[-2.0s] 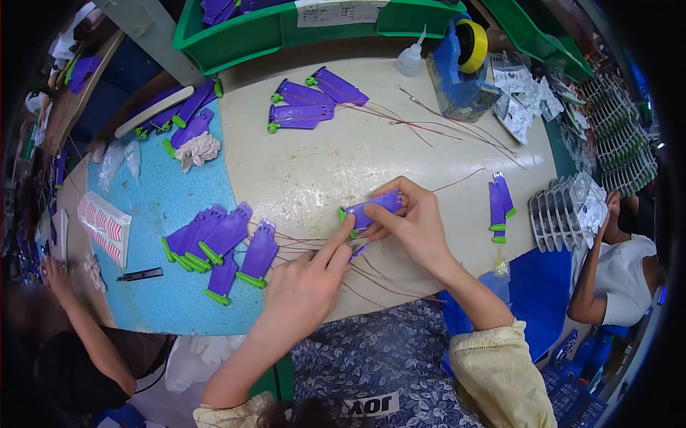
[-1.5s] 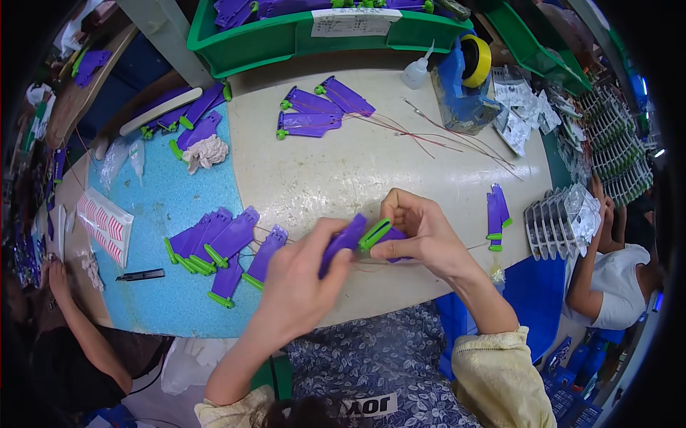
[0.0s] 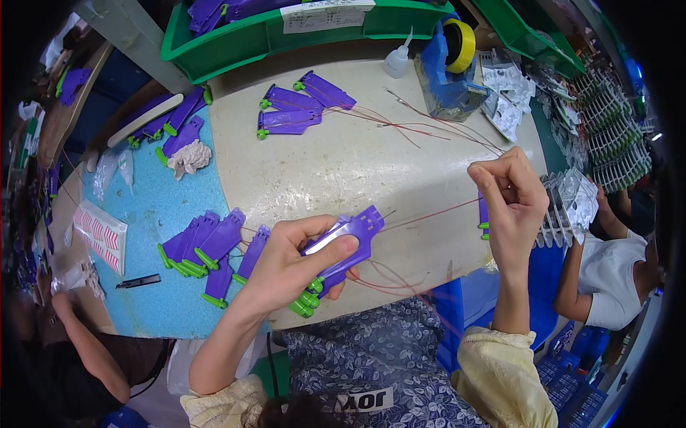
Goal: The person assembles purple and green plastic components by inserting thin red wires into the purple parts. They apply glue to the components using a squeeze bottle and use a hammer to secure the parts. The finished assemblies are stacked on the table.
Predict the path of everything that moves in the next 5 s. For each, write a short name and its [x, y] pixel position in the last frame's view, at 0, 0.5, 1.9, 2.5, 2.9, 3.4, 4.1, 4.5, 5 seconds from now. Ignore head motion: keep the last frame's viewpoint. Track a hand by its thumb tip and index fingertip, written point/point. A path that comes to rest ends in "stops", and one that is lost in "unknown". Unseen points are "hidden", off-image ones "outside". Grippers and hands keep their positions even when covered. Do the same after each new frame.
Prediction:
purple and green wired part: [345, 240] [314, 254] [324, 251] hidden hidden hidden hidden hidden hidden
purple and green wired part: [288, 122] [285, 119] [360, 218] [363, 248] [356, 247] [366, 247] [332, 262] [364, 250] hidden
purple and green wired part: [326, 91] [306, 83] [385, 159] [385, 159] [385, 159] [385, 159] [369, 184] [369, 197] [371, 198]
bunch of purple and green wired parts: [327, 273] [310, 261] [320, 256] [341, 258] [335, 254] [358, 256] [323, 268] [356, 254] [302, 251]
left hand: [358, 237]/[358, 248] [319, 257]/[312, 251] [325, 261]/[319, 245] [365, 257]/[356, 230] [352, 253]/[339, 230] [375, 261]/[369, 251] [347, 267]/[340, 258] [352, 261]/[354, 241] [335, 252]/[338, 235]
right hand: [466, 181]/[466, 178] [282, 142]/[281, 101] [358, 229]/[359, 208] [368, 254]/[374, 228] [363, 252]/[368, 224] [409, 235]/[414, 215] [412, 192]/[421, 165] [482, 196]/[486, 189] [370, 200]/[374, 179]

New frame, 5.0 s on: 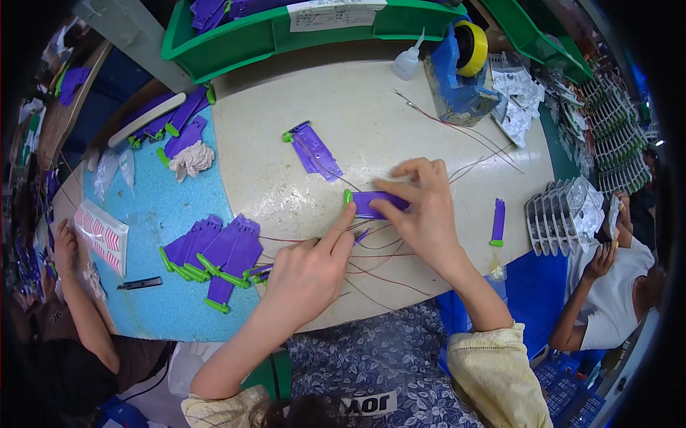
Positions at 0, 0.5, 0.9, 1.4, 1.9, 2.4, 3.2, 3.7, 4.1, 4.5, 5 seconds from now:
purple and green wired part: [377, 204] [373, 233] [372, 249] [362, 251] [344, 258] [329, 291] hidden hidden hidden hidden hidden
purple and green wired part: [314, 151] [314, 151] [314, 151] [314, 151] [314, 151] [348, 190] [373, 219] [398, 212] [407, 222] [408, 233] [385, 254]
bunch of purple and green wired parts: [305, 257] [338, 243] [347, 257] [318, 262] [325, 290] [318, 295] [297, 275] [284, 249] [287, 255] stops
left hand: [340, 258]/[343, 242] [368, 244]/[360, 215] [371, 258]/[362, 231] [347, 263]/[340, 236] [356, 253]/[356, 264] [336, 292]/[330, 281] [343, 278]/[340, 265] [371, 224]/[368, 195] [388, 230]/[388, 208] [380, 237]/[379, 217] [394, 249]/[396, 241]
right hand: [376, 206]/[380, 185] [367, 241]/[390, 215] [364, 278]/[365, 225] [389, 256]/[392, 233] [403, 254]/[404, 250] [373, 203]/[374, 167] [378, 214]/[378, 204] [385, 218]/[407, 202] [396, 228]/[407, 209] [398, 238]/[405, 220] [459, 229]/[463, 227]

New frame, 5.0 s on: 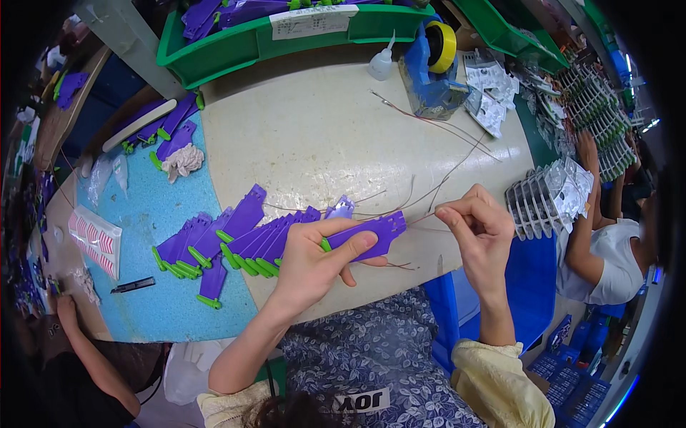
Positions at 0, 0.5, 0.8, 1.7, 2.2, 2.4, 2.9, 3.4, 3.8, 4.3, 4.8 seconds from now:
small mallet hammer: outside outside outside outside outside outside [382, 107] [428, 210] [429, 163] [391, 171] [391, 171]
purple and green wired part: [366, 238] [355, 237] [357, 240] [380, 261] [359, 201] [357, 190] [367, 207] [365, 204] [371, 187] [364, 233] hidden
bunch of purple and green wired parts: [273, 243] [273, 243] [273, 243] [273, 243] [273, 243] [273, 243] [273, 243] [273, 243] [273, 243] [288, 244] [290, 245]
left hand: [374, 233]/[376, 227] [362, 225]/[365, 231] [370, 237]/[365, 232] [382, 255]/[377, 243] [364, 211]/[352, 196] [366, 213]/[359, 190] [383, 249]/[371, 212] [383, 251]/[372, 214] [375, 208]/[361, 183] [300, 272]/[270, 238] [311, 268]/[272, 242]
right hand: [436, 212]/[439, 210] [380, 289]/[382, 278] [396, 239]/[400, 207] [389, 253]/[387, 235] [381, 73]/[394, 52] outside [386, 134]/[409, 149] [415, 225]/[431, 234] [425, 176]/[436, 181] [379, 235]/[370, 220] [324, 243]/[307, 212]

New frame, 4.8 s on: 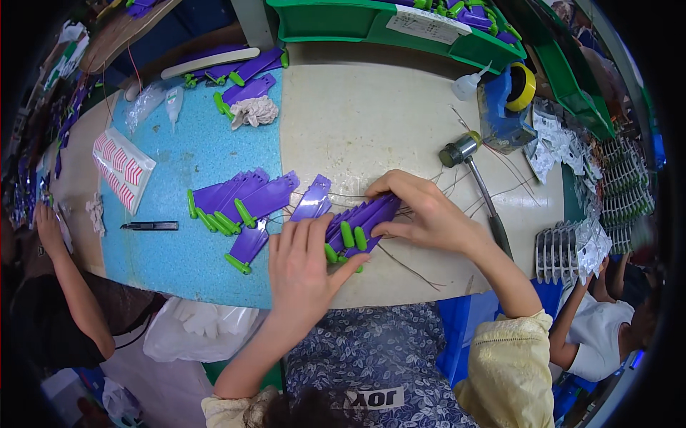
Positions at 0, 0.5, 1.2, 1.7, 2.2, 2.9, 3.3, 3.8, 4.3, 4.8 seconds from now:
white glue squeeze bottle: [466, 86] [466, 86] [466, 86] [466, 86] [466, 86] [449, 137] [462, 247] [459, 247] [470, 248] [453, 244]
bunch of purple and green wired parts: [354, 227] [337, 214] [328, 235] [338, 234] [350, 226] [360, 227] stops
purple and green plastic part: hidden hidden hidden hidden [366, 228] [305, 202] [332, 198] [339, 201] [340, 200] [349, 220]
left hand: [358, 256]/[329, 219] [337, 230]/[320, 203] [342, 247]/[326, 218] [338, 258]/[322, 214] [355, 236]/[347, 224] [305, 203]/[312, 191] [325, 202]/[329, 182] [336, 208]/[340, 186] [338, 212]/[341, 190] [356, 227]/[352, 214]
right hand: [379, 234]/[374, 199] [385, 252]/[373, 238] [393, 215]/[391, 197] [369, 235]/[361, 206] [385, 221]/[385, 190] [439, 142]/[435, 121] [425, 263]/[453, 223] [422, 259]/[448, 225] [442, 258]/[462, 229] [429, 254]/[444, 225]

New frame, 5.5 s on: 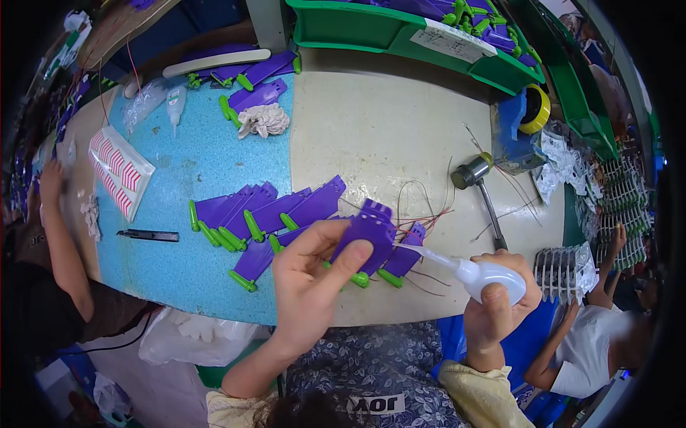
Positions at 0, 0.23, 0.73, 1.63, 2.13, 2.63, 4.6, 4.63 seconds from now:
white glue squeeze bottle: [489, 280] [480, 282] [480, 285] [486, 109] stops
bunch of purple and green wired parts: [370, 257] [370, 257] [370, 257] [370, 257] [370, 257] [355, 250] [350, 259] [352, 260]
purple and green plastic part: [364, 238] [361, 233] [364, 237] [321, 246] [351, 251] [410, 253] hidden hidden
left hand: [365, 246]/[363, 227] [357, 248]/[358, 215] [360, 256]/[361, 219] [307, 243]/[336, 234] [337, 250]/[351, 228] [344, 285]/[340, 245] [393, 265]/[358, 222] [393, 264]/[361, 225]
right hand: [481, 287]/[479, 262] [461, 288]/[473, 263] [453, 292]/[471, 262] [478, 111]/[488, 98] [479, 175]/[489, 145] [431, 254]/[420, 229] [389, 268]/[385, 212] [397, 263]/[396, 208]

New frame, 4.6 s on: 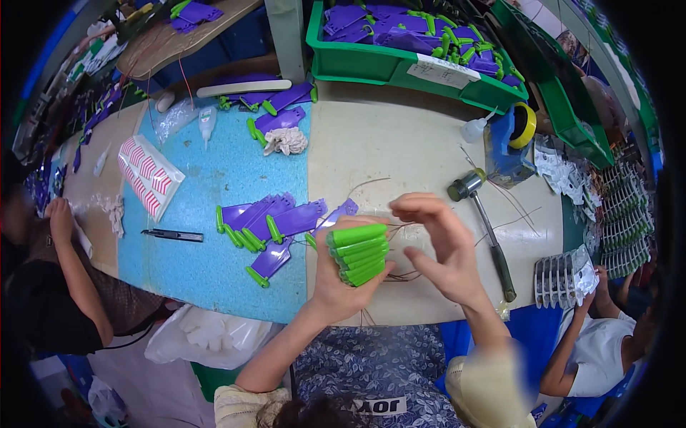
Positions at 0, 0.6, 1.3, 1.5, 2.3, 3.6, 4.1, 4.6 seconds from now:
bunch of purple and green wired parts: [359, 254] [252, 170] [202, 2] [202, 2] hidden hidden hidden hidden
batch of purple and green wired parts: [266, 224] [266, 224] [266, 224] [257, 228] [298, 243] [321, 239] [308, 253] [343, 229]
left hand: [395, 264]/[367, 225] [307, 179]/[275, 151] [197, 31]/[197, 18] [242, 232]/[226, 191] [283, 271]/[272, 245] [317, 252]/[312, 231] [316, 274]/[292, 232] [289, 230]/[280, 171]
right hand: [398, 261]/[396, 211] [418, 189]/[423, 190] [365, 230]/[356, 205] [338, 222]/[336, 204] [337, 242]/[313, 222] [354, 263]/[339, 251] [346, 257]/[315, 231] [358, 267]/[348, 217]

